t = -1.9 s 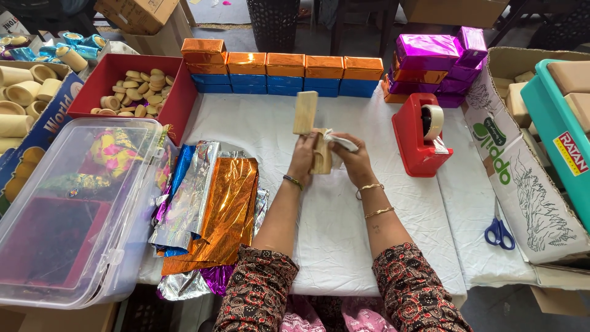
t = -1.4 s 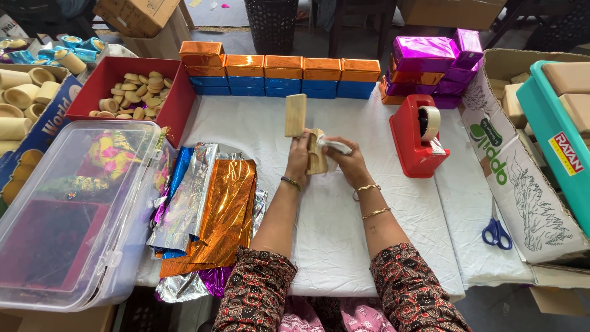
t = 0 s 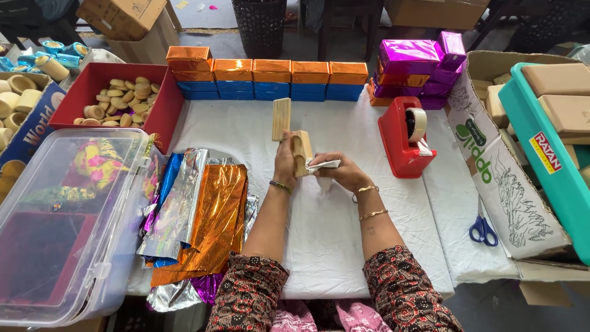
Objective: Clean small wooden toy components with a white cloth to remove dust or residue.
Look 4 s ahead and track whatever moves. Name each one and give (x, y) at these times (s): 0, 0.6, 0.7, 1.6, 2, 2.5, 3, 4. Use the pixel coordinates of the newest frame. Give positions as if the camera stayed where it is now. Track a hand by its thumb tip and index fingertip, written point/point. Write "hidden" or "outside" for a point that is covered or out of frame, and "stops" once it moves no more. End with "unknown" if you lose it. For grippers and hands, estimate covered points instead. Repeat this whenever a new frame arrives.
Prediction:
wooden box with swivel lid: (297, 146) (308, 154) (315, 156) (296, 146) (316, 152) (307, 150) (303, 147) (318, 152)
white cloth: (322, 168) (328, 151) (337, 141) (319, 166) (340, 136) (326, 153) (323, 155) (338, 135)
left hand: (284, 132)/(299, 133) (306, 136)/(311, 136) (317, 140)/(320, 141) (290, 132)/(295, 130) (314, 136)/(319, 136) (304, 135)/(311, 135) (297, 133)/(303, 131) (319, 138)/(324, 137)
right hand: (316, 175)/(312, 166) (320, 162)/(317, 153) (329, 148)/(329, 137) (313, 176)/(306, 167) (335, 137)/(332, 128) (326, 153)/(325, 144) (321, 156)/(318, 149) (332, 138)/(329, 131)

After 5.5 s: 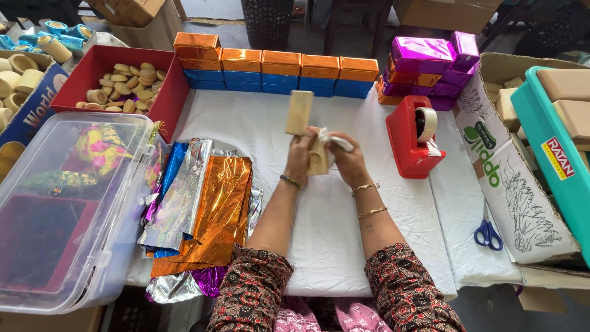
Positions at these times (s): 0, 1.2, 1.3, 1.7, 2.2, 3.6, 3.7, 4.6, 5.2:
wooden box with swivel lid: (313, 144) (301, 139) (310, 138) (321, 133) (317, 135) (302, 132) (321, 138) (315, 144) (329, 152)
white cloth: (333, 139) (330, 135) (318, 146) (337, 146) (332, 149) (318, 153) (320, 151) (346, 134) (342, 134)
left hand: (312, 130)/(315, 128) (291, 123)/(302, 120) (308, 125)/(317, 125) (334, 135)/(318, 113) (332, 138)/(315, 125) (317, 129)/(302, 122) (337, 141)/(315, 127) (303, 126)/(317, 124) (320, 132)/(337, 135)
right hand: (325, 148)/(323, 140) (327, 139)/(327, 129) (319, 148)/(319, 136) (325, 145)/(324, 146) (322, 150)/(320, 137) (311, 156)/(308, 157) (315, 153)/(314, 155) (349, 127)/(344, 129) (335, 138)/(337, 126)

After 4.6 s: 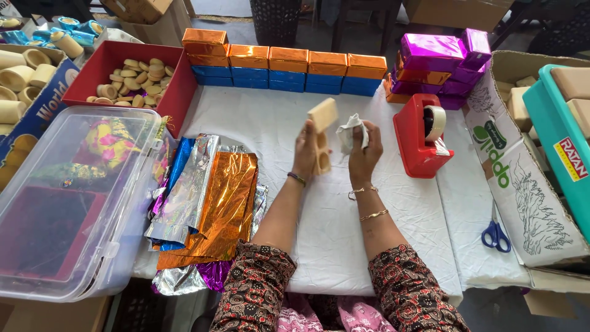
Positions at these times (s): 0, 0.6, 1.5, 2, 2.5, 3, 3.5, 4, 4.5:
wooden box with swivel lid: (322, 141) (335, 150) stops
white cloth: (352, 132) (349, 131) (362, 131) (339, 133) (350, 132) (357, 131) (335, 134) (345, 132) (356, 130)
left hand: (309, 123)/(323, 122) (327, 129)/(343, 133) (329, 127)/(345, 135) (323, 126)/(340, 128) (324, 128)/(342, 129) (324, 129)/(340, 133) (324, 130)/(340, 127) (323, 129)/(340, 129) (325, 129)/(339, 135)
right hand: (356, 125)/(351, 127) (342, 135)/(344, 123) (357, 128)/(363, 113) (346, 139)/(350, 117) (345, 139)/(347, 116) (354, 131)/(359, 114) (338, 138)/(343, 119) (337, 136)/(342, 119) (351, 130)/(356, 117)

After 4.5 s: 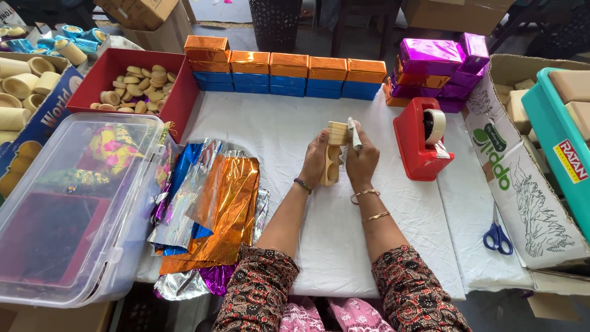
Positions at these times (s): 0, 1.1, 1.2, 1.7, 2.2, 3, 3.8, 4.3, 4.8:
white cloth: (354, 133) (338, 135) (344, 135) (358, 133) (345, 133) (335, 138) (340, 132) stops
left hand: (323, 132)/(338, 138) (319, 130)/(335, 133) (312, 128)/(331, 131) (325, 132)/(344, 149) (312, 128)/(327, 124) (312, 127)/(329, 130) (320, 130)/(336, 132) (326, 133)/(341, 135) (326, 134)/(339, 133)
right hand: (349, 133)/(354, 120) (333, 141)/(338, 119) (344, 144)/(346, 120) (354, 131)/(357, 119) (344, 135)/(347, 122) (337, 144)/(334, 131) (341, 136)/(340, 124) (338, 136)/(342, 121) (336, 140)/(337, 123)

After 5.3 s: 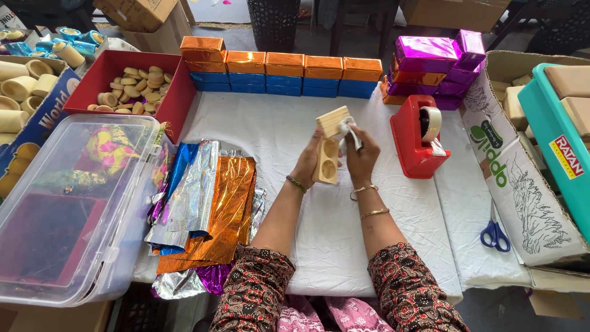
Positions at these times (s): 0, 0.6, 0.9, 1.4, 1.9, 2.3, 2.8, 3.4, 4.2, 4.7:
wooden box with swivel lid: (329, 148) (329, 146) (326, 147) (329, 150) (328, 150) (328, 151) (328, 150) (330, 151) (325, 157) (313, 144)
white cloth: (350, 132) (352, 131) (335, 138) (336, 140) (352, 137) (353, 138) (359, 132) (358, 131) (342, 131) (335, 144)
left hand: (317, 128)/(339, 136) (314, 127)/(337, 138) (311, 129)/(333, 133) (316, 129)/(337, 137) (316, 128)/(337, 144) (318, 127)/(337, 146) (318, 127)/(339, 145) (343, 142)/(347, 133) (340, 146)/(336, 129) (322, 134)/(314, 117)
right hand: (345, 134)/(347, 125) (346, 134)/(348, 126) (332, 144)/(331, 133) (333, 145)/(331, 132) (344, 145)/(343, 133) (345, 144)/(346, 131) (353, 138)/(356, 125) (360, 131)/(357, 124) (342, 136)/(340, 123) (333, 141)/(331, 141)

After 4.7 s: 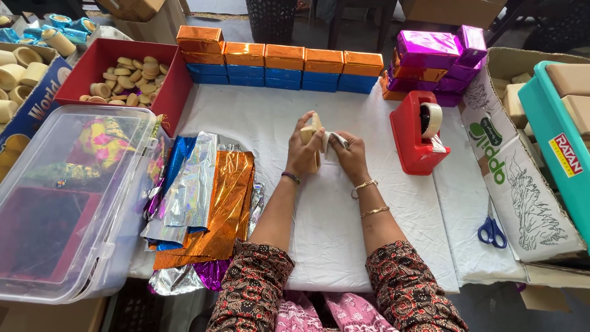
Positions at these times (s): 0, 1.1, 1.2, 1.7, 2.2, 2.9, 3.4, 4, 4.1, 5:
wooden box with swivel lid: (313, 139) (305, 140) (314, 142) (312, 140) (305, 137) (317, 143) (315, 141) (318, 144) (326, 150) (305, 133)
white cloth: (334, 140) (315, 154) (321, 147) (323, 152) (320, 153) (329, 142) (325, 148) (330, 145) (344, 134) (318, 154)
left hand: (321, 129)/(313, 112) (296, 121)/(301, 123) (308, 125)/(314, 123) (303, 124)/(308, 121) (297, 121)/(309, 127) (313, 124)/(326, 130) (313, 124)/(326, 134) (316, 125)/(329, 133) (329, 131)/(337, 141) (297, 117)/(306, 117)
right hand: (332, 136)/(330, 137) (311, 162)/(308, 154) (316, 154)/(313, 147) (319, 153)/(312, 146) (318, 154)/(311, 147) (326, 147)/(320, 139) (323, 153)/(317, 145) (328, 152)/(323, 142) (341, 140)/(340, 129) (318, 159)/(312, 148)

